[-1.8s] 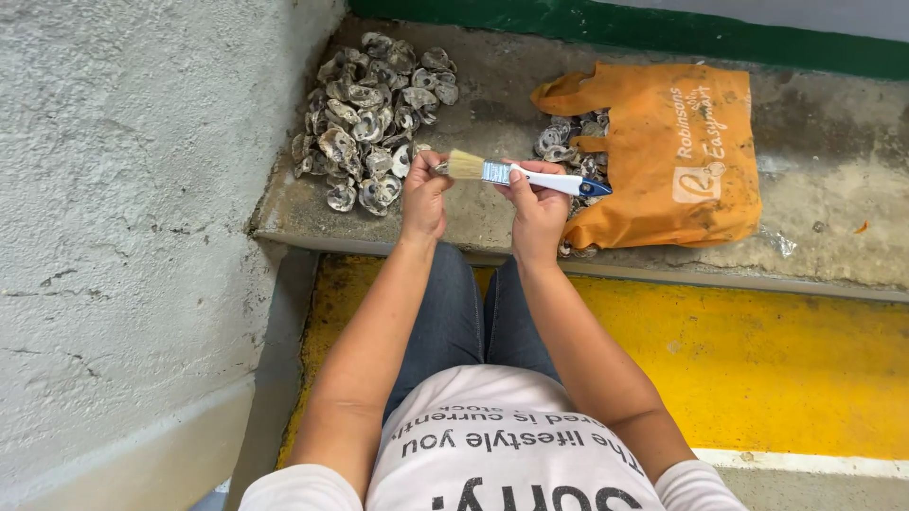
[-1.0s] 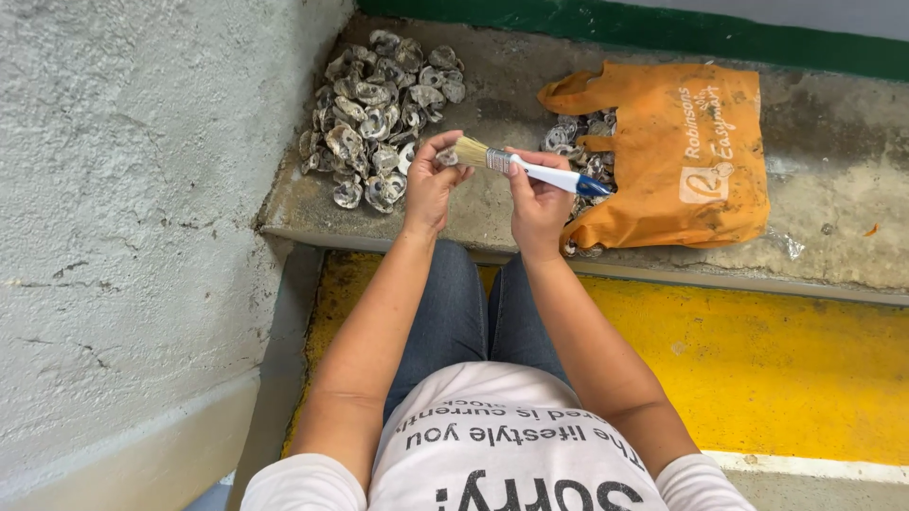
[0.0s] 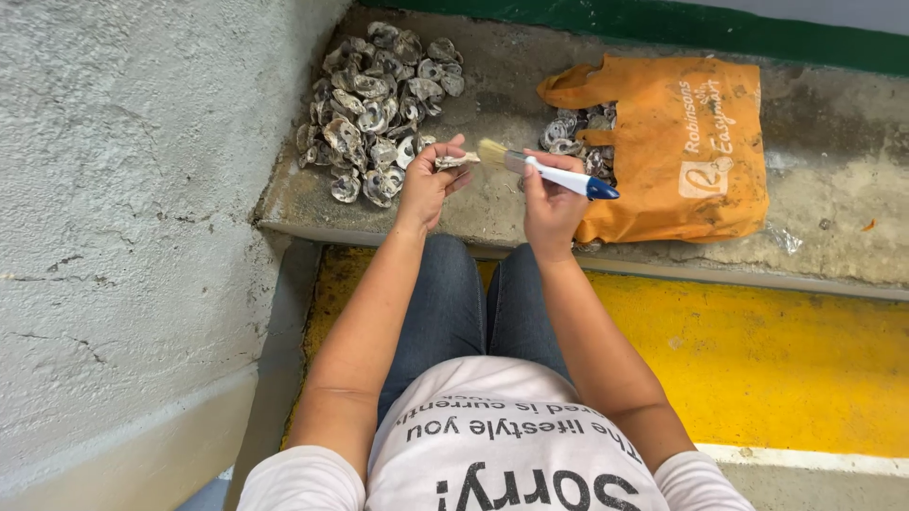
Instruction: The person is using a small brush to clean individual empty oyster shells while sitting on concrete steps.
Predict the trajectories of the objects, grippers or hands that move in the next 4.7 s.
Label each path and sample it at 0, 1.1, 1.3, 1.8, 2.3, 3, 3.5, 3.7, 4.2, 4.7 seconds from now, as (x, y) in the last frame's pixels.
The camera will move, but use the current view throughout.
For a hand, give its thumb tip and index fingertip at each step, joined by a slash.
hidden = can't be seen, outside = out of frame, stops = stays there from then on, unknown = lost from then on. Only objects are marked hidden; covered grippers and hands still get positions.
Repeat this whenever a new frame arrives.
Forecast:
small paintbrush with white and blue handle: (545, 170) (531, 174) (502, 185) (533, 161) (539, 157) (528, 163) (525, 206) (519, 218) (529, 213) (517, 180)
oyster shell: (454, 160) (458, 160) (462, 153) (457, 146) (447, 143) (449, 162) (281, 165) hidden hidden hidden
oyster shell: hidden hidden hidden hidden hidden hidden hidden hidden (483, 139) (464, 153)
left hand: (458, 171)/(461, 155) (458, 175)/(460, 134) (460, 166)/(464, 131) (456, 160)/(457, 123) (445, 141)/(454, 125) (449, 157)/(468, 137) (320, 158)/(295, 149) (398, 136)/(398, 116) (468, 148)/(475, 142) (455, 160)/(450, 155)
right hand: (528, 166)/(539, 159) (514, 170)/(525, 162) (491, 181)/(498, 172) (517, 159)/(527, 151) (522, 154)/(534, 147) (516, 162)/(523, 156) (511, 203)/(518, 198) (506, 215)/(513, 209) (515, 208)/(523, 203) (502, 178)/(513, 169)

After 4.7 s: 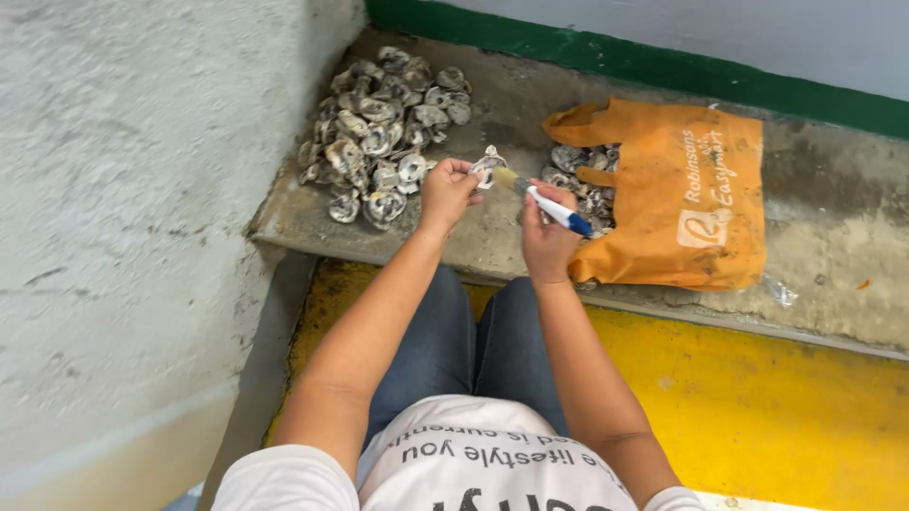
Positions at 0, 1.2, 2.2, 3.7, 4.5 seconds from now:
small paintbrush with white and blue handle: (543, 202) (542, 187) (535, 185) (545, 179) (522, 193)
oyster shell: (487, 169) (477, 162) (469, 152) (476, 151) (475, 180)
left hand: (477, 174)/(473, 169) (470, 165)/(470, 152) (461, 157)/(465, 143) (462, 151)/(470, 139) (468, 175)/(473, 168)
right hand: (527, 198)/(540, 191) (525, 184)/(535, 179) (519, 182)/(525, 174) (529, 175)/(540, 168) (511, 193)/(517, 186)

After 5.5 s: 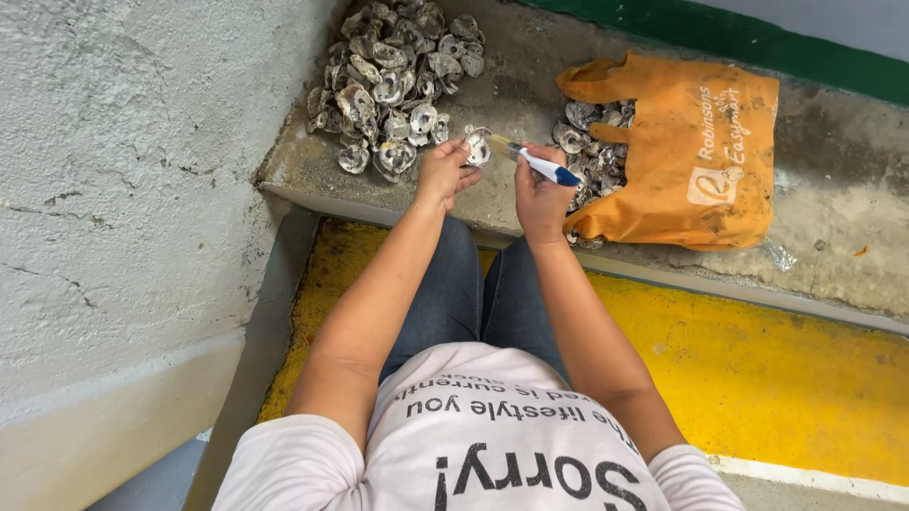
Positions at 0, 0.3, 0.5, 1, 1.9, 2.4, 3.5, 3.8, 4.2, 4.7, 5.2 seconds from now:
small paintbrush with white and blue handle: (534, 160) (536, 161) (526, 158) (531, 154) (512, 158) (494, 156) (517, 150) (525, 148) (517, 149) (521, 144) (509, 145)
oyster shell: (476, 148) (477, 143) (478, 130) (464, 137) (455, 139) (456, 150) (441, 153) (442, 149) (440, 148) (447, 144) (439, 143)
left hand: (468, 146)/(471, 140) (468, 140)/(472, 133) (464, 136)/(470, 125) (451, 139)/(455, 129) (444, 141)/(446, 130) (446, 146)/(451, 138) (445, 163)/(437, 140) (443, 155)/(436, 151) (446, 156)/(438, 147) (455, 149)/(449, 137) (447, 148)/(441, 137)
right hand: (521, 158)/(529, 151) (521, 157)/(529, 150) (508, 158)/(517, 151) (513, 151)/(523, 143) (495, 156)/(503, 148) (481, 157)/(486, 151) (498, 144)/(508, 141) (509, 142)/(519, 138) (497, 144)/(507, 139) (504, 141)/(514, 135) (494, 143)/(503, 137)

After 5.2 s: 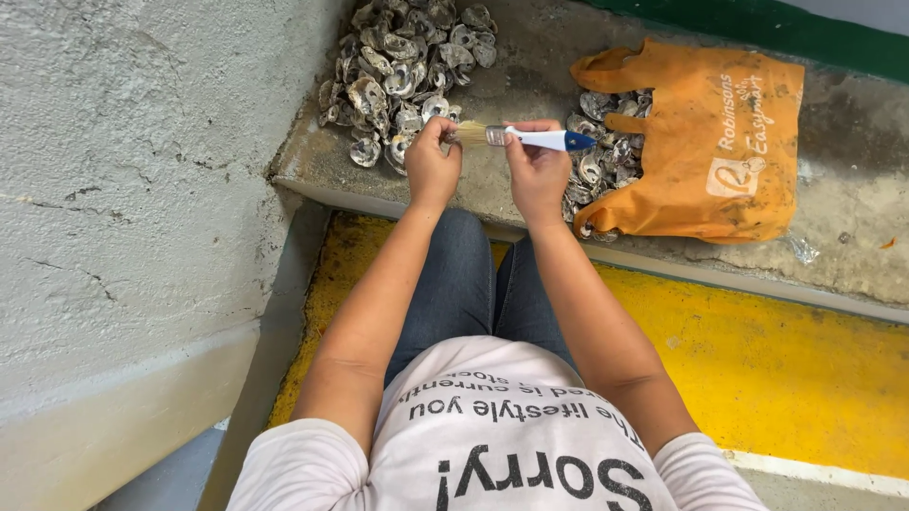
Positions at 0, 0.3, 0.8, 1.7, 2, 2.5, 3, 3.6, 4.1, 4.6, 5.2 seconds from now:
small paintbrush with white and blue handle: (524, 138) (526, 134) (542, 134) (546, 130) (535, 133) (525, 129) (526, 135) (529, 140) (547, 134) (532, 132) (543, 122)
oyster shell: (452, 136) (451, 134) (453, 138) (458, 129) (459, 129) (461, 133) (463, 123) (466, 120) (460, 125) (454, 129) (454, 130)
left hand: (460, 141)/(454, 130) (459, 141)/(453, 130) (458, 144)/(453, 133) (459, 131)/(454, 120) (449, 128)/(456, 119) (456, 128)/(463, 124) (456, 129)/(457, 120) (451, 119)/(454, 115) (455, 123)/(456, 112) (465, 132)/(463, 121) (463, 133)/(460, 129)
right hand: (508, 136)/(518, 130) (509, 132)/(521, 126) (524, 128)/(534, 125) (529, 125)/(538, 120) (517, 131)/(527, 124) (512, 127)/(521, 120) (503, 133)/(514, 128) (509, 136)/(520, 127) (528, 130)/(538, 122) (515, 127)/(526, 123) (526, 117)/(537, 111)

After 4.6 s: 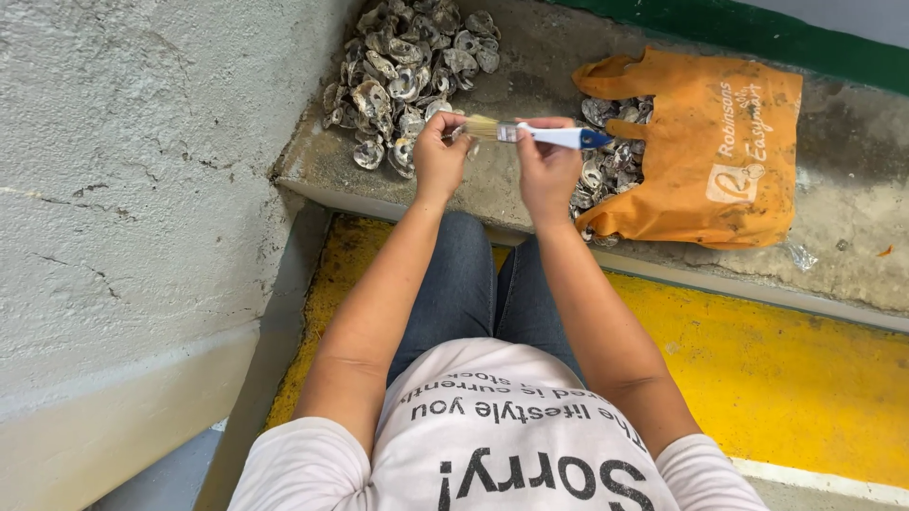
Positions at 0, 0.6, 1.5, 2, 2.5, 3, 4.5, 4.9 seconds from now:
small paintbrush with white and blue handle: (537, 135) (548, 125) (551, 124) (564, 126) (527, 143) (544, 135) (553, 135) (557, 135)
left hand: (470, 135)/(468, 124) (468, 136)/(466, 132) (472, 138)/(473, 127) (463, 128)/(462, 116) (453, 125)/(469, 108) (456, 129)/(470, 121) (476, 149)/(468, 126) (465, 148)/(464, 134)
right hand: (520, 130)/(531, 126) (531, 120)/(543, 115) (533, 118)/(545, 113) (544, 118)/(552, 115) (507, 144)/(517, 136) (522, 131)/(533, 125) (539, 130)/(549, 127) (540, 128)/(551, 125)

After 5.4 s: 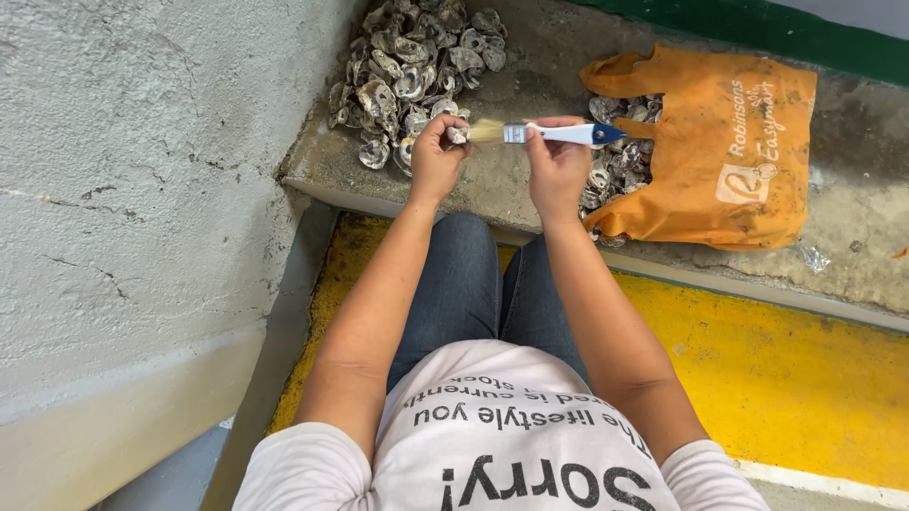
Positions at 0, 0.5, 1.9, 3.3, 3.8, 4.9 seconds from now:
small paintbrush with white and blue handle: (545, 133) (538, 135) (534, 131) (518, 145) (529, 146) (553, 127)
left hand: (472, 147)/(466, 130) (475, 136)/(463, 129) (462, 123)/(479, 104) (449, 112)/(480, 105) (449, 123)/(459, 93) (470, 135)/(480, 114)
right hand: (529, 130)/(540, 125) (515, 131)/(527, 130) (514, 131)/(525, 124) (498, 145)/(508, 136) (508, 143)/(518, 137) (535, 122)/(548, 118)

